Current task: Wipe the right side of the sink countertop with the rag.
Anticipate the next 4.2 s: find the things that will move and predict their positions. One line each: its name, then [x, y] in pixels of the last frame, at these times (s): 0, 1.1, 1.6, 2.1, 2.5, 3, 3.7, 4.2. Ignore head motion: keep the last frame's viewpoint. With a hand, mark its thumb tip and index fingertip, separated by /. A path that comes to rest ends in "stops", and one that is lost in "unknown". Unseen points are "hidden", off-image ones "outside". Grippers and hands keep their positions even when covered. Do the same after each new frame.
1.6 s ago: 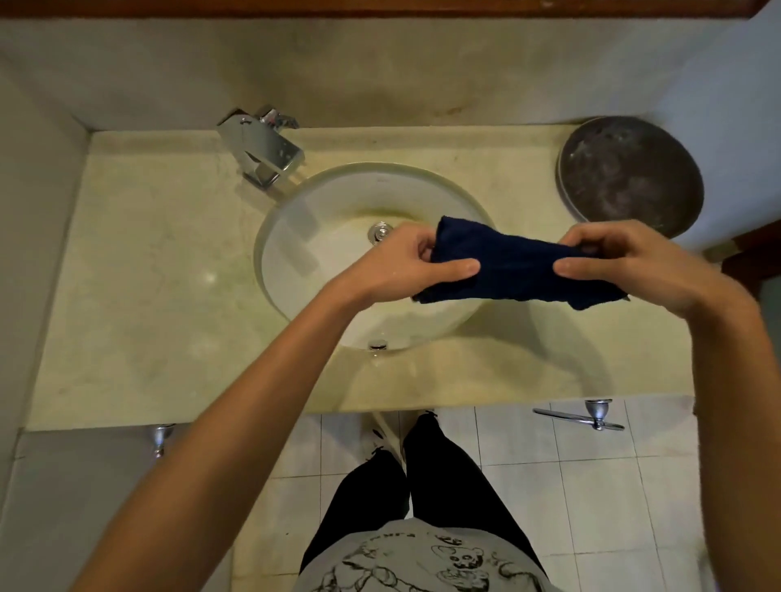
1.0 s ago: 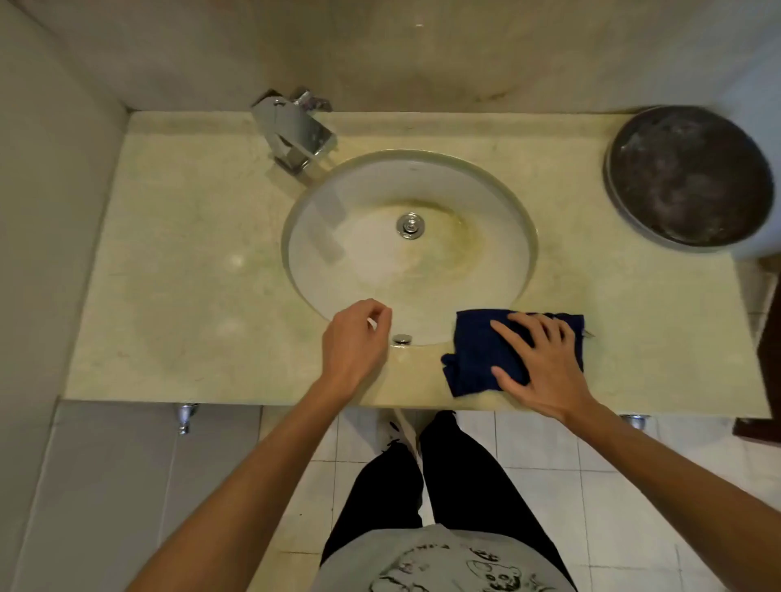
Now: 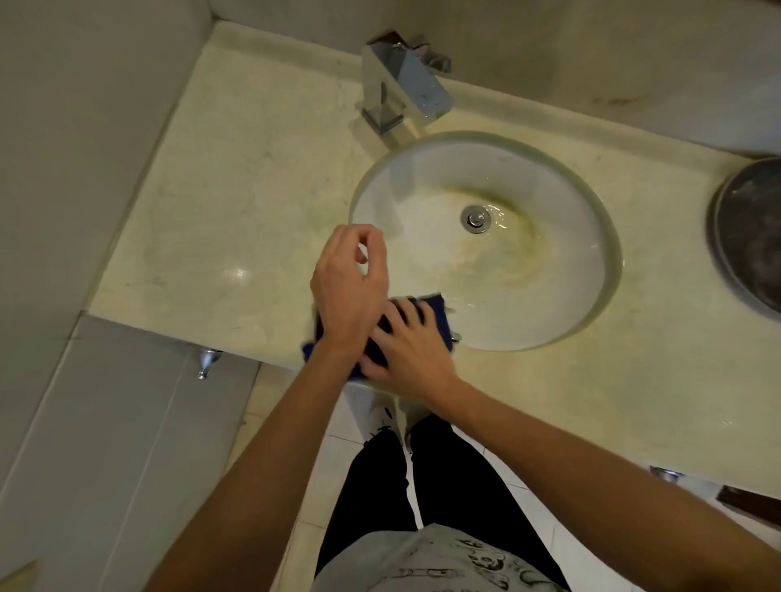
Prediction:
dark blue rag: [381, 332] [614, 353] [612, 349] [654, 358] outside [650, 314] [595, 165] [449, 120]
left hand: [369, 235]/[379, 240] [362, 277]/[356, 254] [374, 272]/[356, 252] [637, 337]/[642, 313] [774, 262]/outside [578, 263]/[573, 244] [423, 280]/[427, 277] [421, 279]/[424, 282]
right hand: [369, 360]/[373, 325] [589, 372]/[604, 348] [639, 339]/[645, 333] [685, 344]/[708, 343] outside [652, 336]/[667, 299] [607, 115]/[584, 140] [451, 107]/[464, 111]

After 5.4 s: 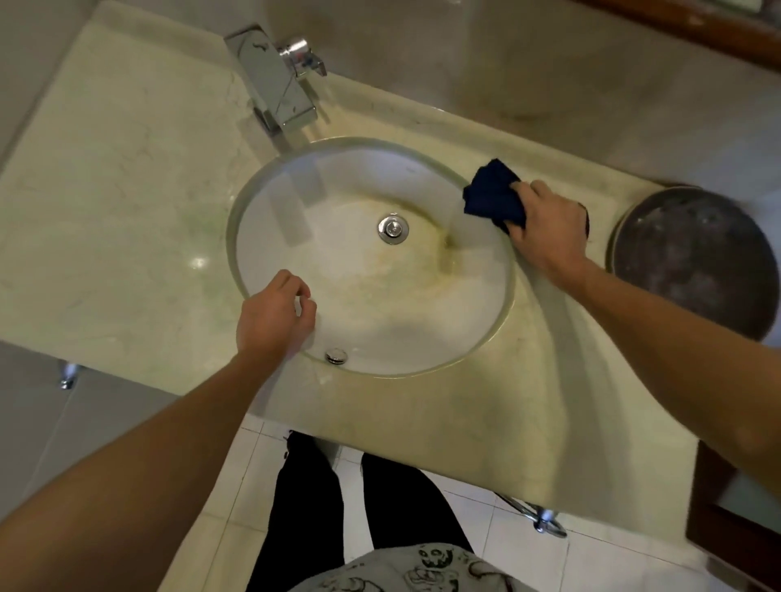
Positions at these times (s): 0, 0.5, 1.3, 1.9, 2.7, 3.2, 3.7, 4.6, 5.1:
dark blue rag: [506, 199] [410, 356] [261, 367] [248, 144] [300, 318] [278, 217] [297, 191] [394, 337] [361, 303]
left hand: [304, 296]/[303, 301] [285, 285]/[300, 277] [164, 265]/[178, 261] [206, 277]/[207, 265] [197, 267]/[204, 263] stops
right hand: [507, 218]/[518, 188] [401, 375]/[423, 357] [262, 393]/[256, 356] [251, 160]/[266, 132] [305, 327]/[306, 316] [264, 200]/[282, 203] [315, 197]/[303, 170] [419, 372]/[411, 340] [385, 318]/[366, 289]

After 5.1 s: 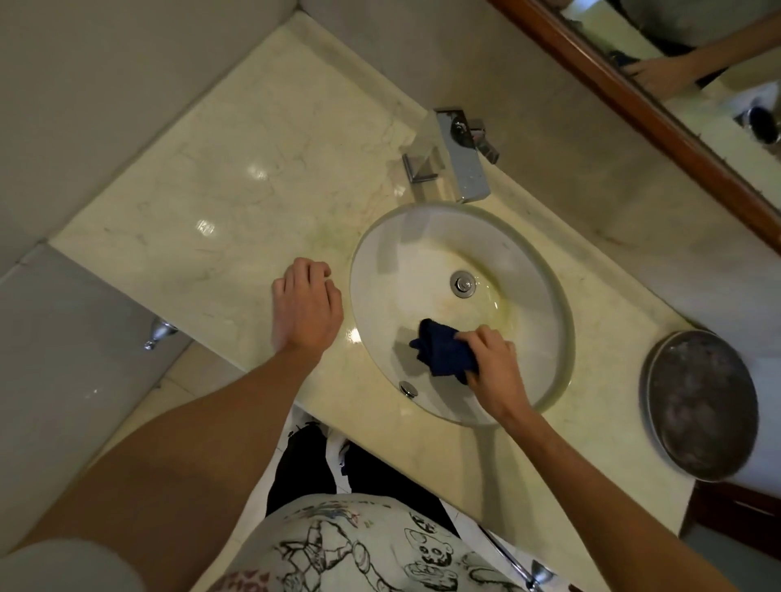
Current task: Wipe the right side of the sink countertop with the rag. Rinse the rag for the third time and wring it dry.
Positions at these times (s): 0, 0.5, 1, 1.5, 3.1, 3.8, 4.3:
dark blue rag: [445, 350] [369, 289] [431, 295] [476, 280] [443, 230] [449, 263] [450, 271]
chrome faucet handle: [484, 144] [484, 144] [484, 144] [484, 144] [491, 148] [499, 153] [499, 153]
left hand: [323, 284]/[321, 277] [318, 284]/[321, 276] [332, 283]/[322, 278] [521, 301]/[477, 244] [459, 237]/[451, 220] [464, 273]/[467, 258] [480, 301]/[454, 255]
right hand: [463, 371]/[455, 341] [384, 284]/[374, 266] [445, 281]/[445, 273] [468, 310]/[468, 285] [496, 148]/[490, 145] [440, 243]/[406, 270] [435, 262]/[431, 251]

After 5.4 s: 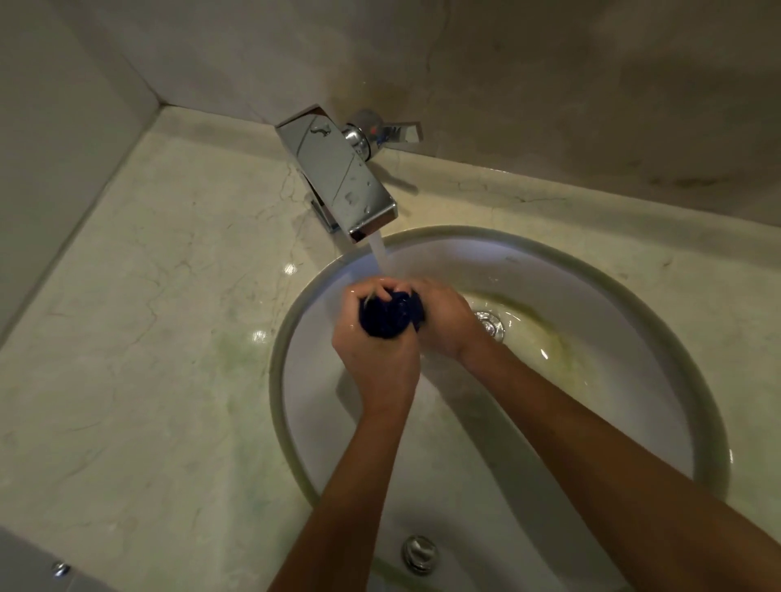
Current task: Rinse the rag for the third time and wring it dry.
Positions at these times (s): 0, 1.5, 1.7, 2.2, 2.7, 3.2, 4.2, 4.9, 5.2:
dark blue rag: [390, 314] [488, 355] [475, 366] [507, 359] [513, 380] [486, 372] [485, 377] [498, 352] [478, 355]
left hand: [403, 308]/[392, 290] [446, 260]/[455, 264] [465, 277]/[468, 298] [453, 321]/[475, 301] [500, 277]/[504, 249] [476, 327]/[463, 325] [503, 316]/[496, 335] [448, 289]/[484, 266] [481, 283]/[489, 265]
right hand: [399, 330]/[399, 295] [499, 381]/[439, 378] [455, 409]/[459, 411] [517, 378]/[485, 397] [549, 359]/[456, 393] [459, 392]/[486, 399] [455, 413]/[490, 418] [503, 378]/[474, 400] [498, 373]/[438, 396]

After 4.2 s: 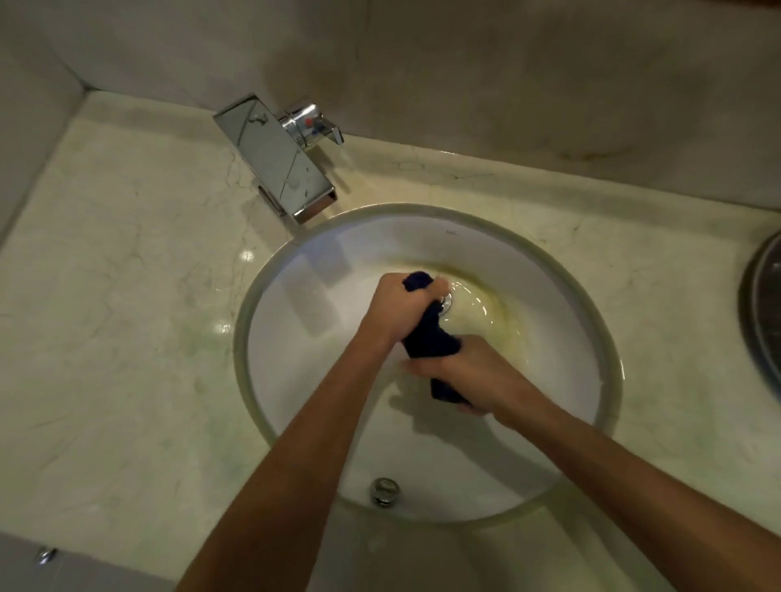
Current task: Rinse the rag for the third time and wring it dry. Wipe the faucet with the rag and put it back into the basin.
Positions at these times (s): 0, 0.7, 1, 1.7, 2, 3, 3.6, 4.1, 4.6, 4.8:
dark blue rag: [431, 337] [434, 312] [411, 314] [413, 349] [399, 354] [510, 301] [540, 327] [539, 337] [314, 386] [239, 407]
left hand: [445, 283]/[439, 300] [387, 261]/[420, 239] [407, 253]/[416, 238] [428, 307]/[419, 308] [406, 329]/[397, 322] [478, 285]/[489, 290] [530, 348]/[515, 373] [520, 396]/[517, 349] [271, 366]/[252, 363] [208, 369]/[190, 371]
right hand: [405, 370]/[435, 371] [438, 333]/[417, 355] [427, 327]/[382, 352] [398, 381]/[412, 385] [393, 393]/[412, 375] [568, 289]/[497, 303] [602, 316]/[602, 289] [588, 265]/[580, 249] [345, 351]/[371, 335] [242, 391]/[286, 368]

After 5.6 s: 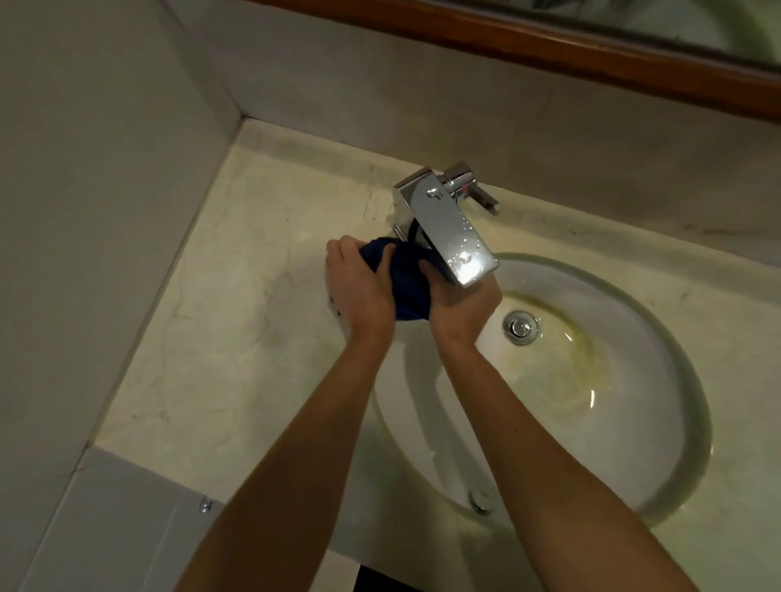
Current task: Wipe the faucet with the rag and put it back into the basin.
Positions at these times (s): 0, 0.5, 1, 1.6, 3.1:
dark blue rag: [405, 278] [472, 209] [489, 258] [581, 227] outside
left hand: [387, 245]/[366, 256] [436, 251]/[432, 247] [458, 263]/[439, 261] [548, 226]/[539, 208] outside
right hand: [423, 266]/[453, 260] [464, 198]/[481, 184] [499, 242]/[510, 248] [599, 213]/[599, 232] outside

